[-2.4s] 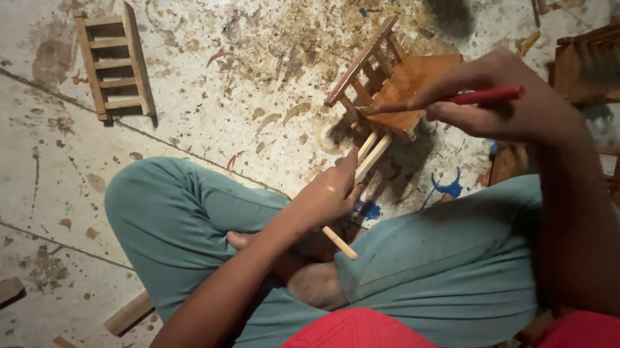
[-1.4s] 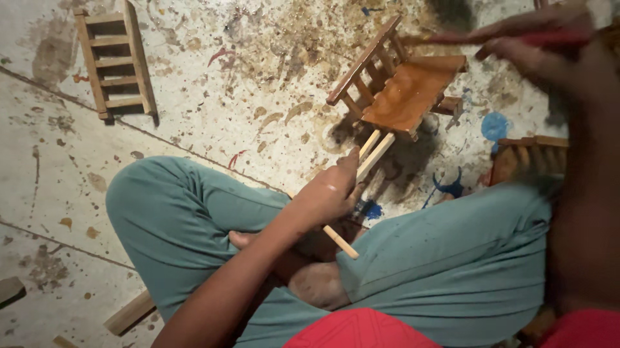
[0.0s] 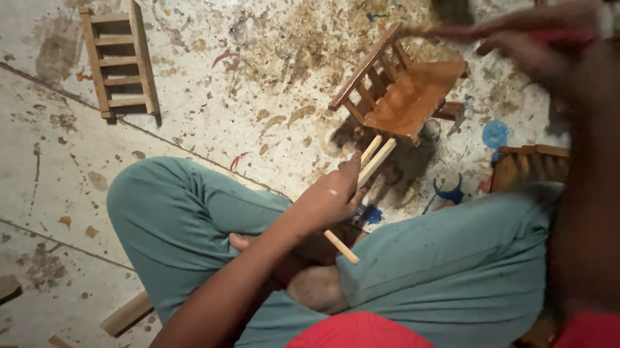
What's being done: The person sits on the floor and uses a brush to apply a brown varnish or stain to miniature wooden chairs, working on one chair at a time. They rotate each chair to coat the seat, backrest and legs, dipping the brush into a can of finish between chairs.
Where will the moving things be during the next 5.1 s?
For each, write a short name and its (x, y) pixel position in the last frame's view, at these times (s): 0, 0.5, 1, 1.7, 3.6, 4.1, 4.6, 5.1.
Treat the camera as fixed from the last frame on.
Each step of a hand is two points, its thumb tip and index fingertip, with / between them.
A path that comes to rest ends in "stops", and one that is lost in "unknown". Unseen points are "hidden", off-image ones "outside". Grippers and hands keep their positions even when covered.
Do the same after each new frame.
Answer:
miniature wooden cart with slatted rail and long shafts: (399, 113) (400, 113) (399, 113) (391, 129) (341, 70) (335, 73) stops
red-handled paintbrush: (494, 34) (510, 37) (517, 38) (551, 49) hidden (538, 21) (541, 48) (514, 63)
left hand: (362, 191)/(356, 150) (363, 191)/(356, 150) (361, 191)/(356, 151) (344, 182)/(337, 152) (258, 122)/(263, 109) stops
right hand: (484, 48)/(476, 38) (497, 49)/(485, 36) (500, 49)/(487, 39) (559, 47)/(540, 43) unknown

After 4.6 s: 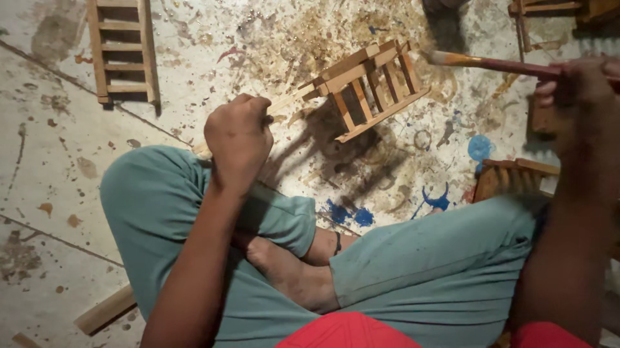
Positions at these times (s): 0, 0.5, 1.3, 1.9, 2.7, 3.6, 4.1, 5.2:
miniature wooden cart with slatted rail and long shafts: (343, 79) (344, 79) (344, 82) (348, 90) stops
red-handled paintbrush: (528, 70) (507, 79) (466, 174) (462, 138) (473, 149) (486, 126) (486, 131) (499, 140)
right hand: (568, 57)/(556, 64) (538, 76)/(523, 87) (464, 171)/(452, 159) (469, 146)/(461, 141) (482, 152)/(474, 148) (504, 142)/(495, 142) (493, 139)/(486, 134) (506, 134)/(496, 136)

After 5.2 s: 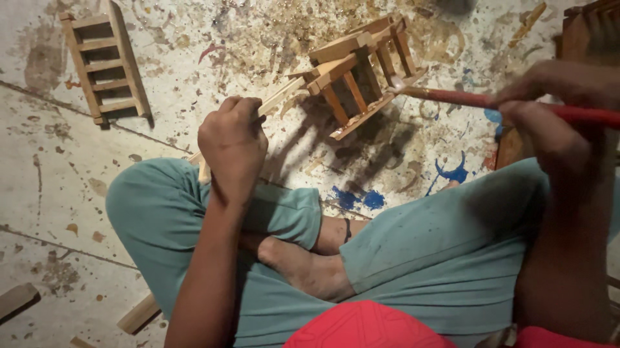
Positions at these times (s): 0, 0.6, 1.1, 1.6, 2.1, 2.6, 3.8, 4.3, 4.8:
red-handled paintbrush: (504, 103) (499, 105) (500, 98) (514, 82) (488, 121) (433, 186) (440, 119) (463, 107) (429, 122)
right hand: (511, 95)/(500, 98) (495, 110)/(485, 106) (525, 88)/(514, 88) (534, 76)/(521, 80) (502, 104)/(491, 107) (438, 169)/(434, 170) (457, 112)/(443, 118) (476, 102)/(466, 110) (448, 116)/(439, 122)

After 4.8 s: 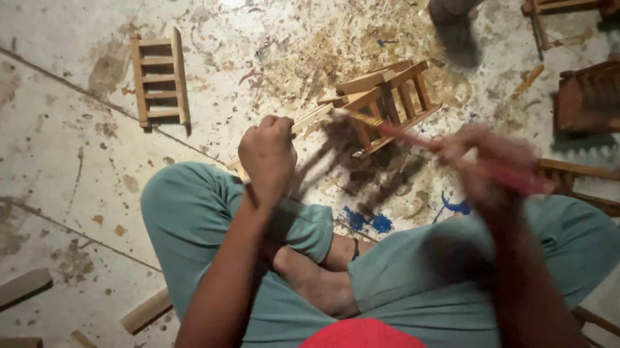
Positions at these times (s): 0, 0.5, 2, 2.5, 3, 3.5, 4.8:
miniature wooden cart with slatted rail and long shafts: (362, 99) (360, 99) (360, 92) (361, 93) (361, 97) (357, 91) (349, 94)
red-handled paintbrush: (441, 150) (419, 157) (471, 136) (461, 125) (485, 110) (483, 118) (411, 119)
left hand: (286, 134)/(290, 131) (288, 133)/(289, 131) (289, 133)/(293, 127) (289, 133)/(293, 127) (288, 135)/(292, 128) (288, 130)/(290, 124) (333, 155)/(320, 156)
right hand: (458, 146)/(450, 151) (444, 158)/(441, 162) (481, 141)/(475, 127) (460, 138)/(455, 128) (505, 122)/(497, 119) (526, 122)/(516, 122) (418, 113)/(416, 107)

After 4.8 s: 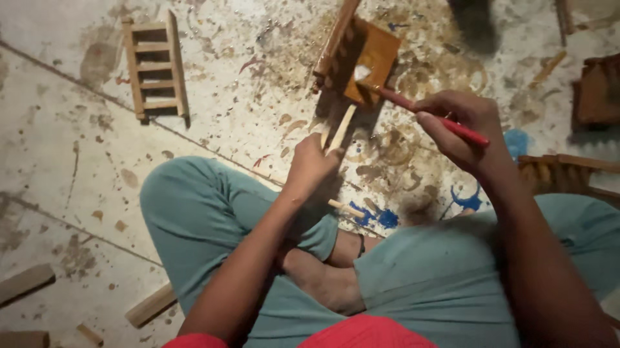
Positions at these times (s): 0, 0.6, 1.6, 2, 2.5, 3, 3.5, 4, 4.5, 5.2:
miniature wooden cart with slatted rail and long shafts: (356, 83) (363, 80) (363, 83) (357, 83) (358, 85) (350, 63) (374, 76) (335, 73) (325, 56) (322, 54)
red-handled paintbrush: (424, 112) (448, 19) (378, 146) (427, 95) (461, 97) (523, 122) (529, 106) (582, 47) (594, 30) (552, 73)
left hand: (339, 148)/(326, 148) (341, 147)/(325, 149) (342, 149)/(328, 146) (336, 149)/(319, 150) (336, 149)/(322, 149) (336, 137)/(333, 145) (356, 160)/(358, 162) (295, 127)/(339, 125) (280, 119)/(320, 124) (294, 121)/(321, 125)
right hand: (432, 107)/(431, 99) (444, 18)/(436, 19) (382, 138)/(385, 135) (429, 95)/(431, 100) (454, 93)/(450, 94) (530, 120)/(516, 115) (550, 100)/(535, 93) outside/(584, 24) outside outside

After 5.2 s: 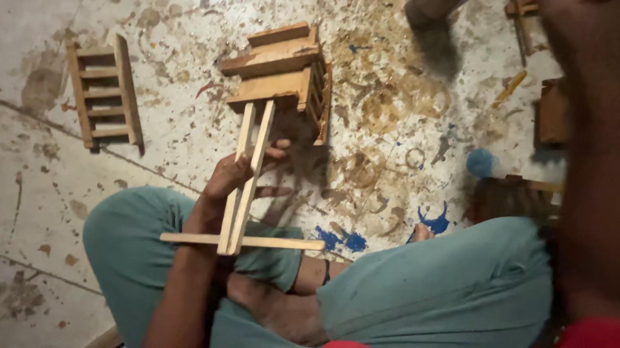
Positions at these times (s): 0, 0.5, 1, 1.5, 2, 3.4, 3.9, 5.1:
miniature wooden cart with slatted rail and long shafts: (271, 85) (271, 93) (277, 96) (284, 98) (291, 101) (285, 92) stops
red-handled paintbrush: (499, 106) (464, 145) (446, 151) (414, 138) (425, 130) (422, 91) (425, 70) (421, 56)
left hand: (241, 156)/(276, 154) (261, 162)/(284, 161) (273, 175)/(291, 169) (272, 181)/(287, 168) (275, 186)/(288, 171) (260, 172)/(275, 168) (255, 168)/(269, 165) (262, 176)/(274, 172)
right hand: (546, 8)/(540, 6) (496, 163)/(490, 149) (439, 162)/(430, 151) (424, 150)/(416, 136) (422, 137)/(418, 126) (425, 100)/(417, 91) (429, 81)/(423, 73) (415, 59)/(408, 57)

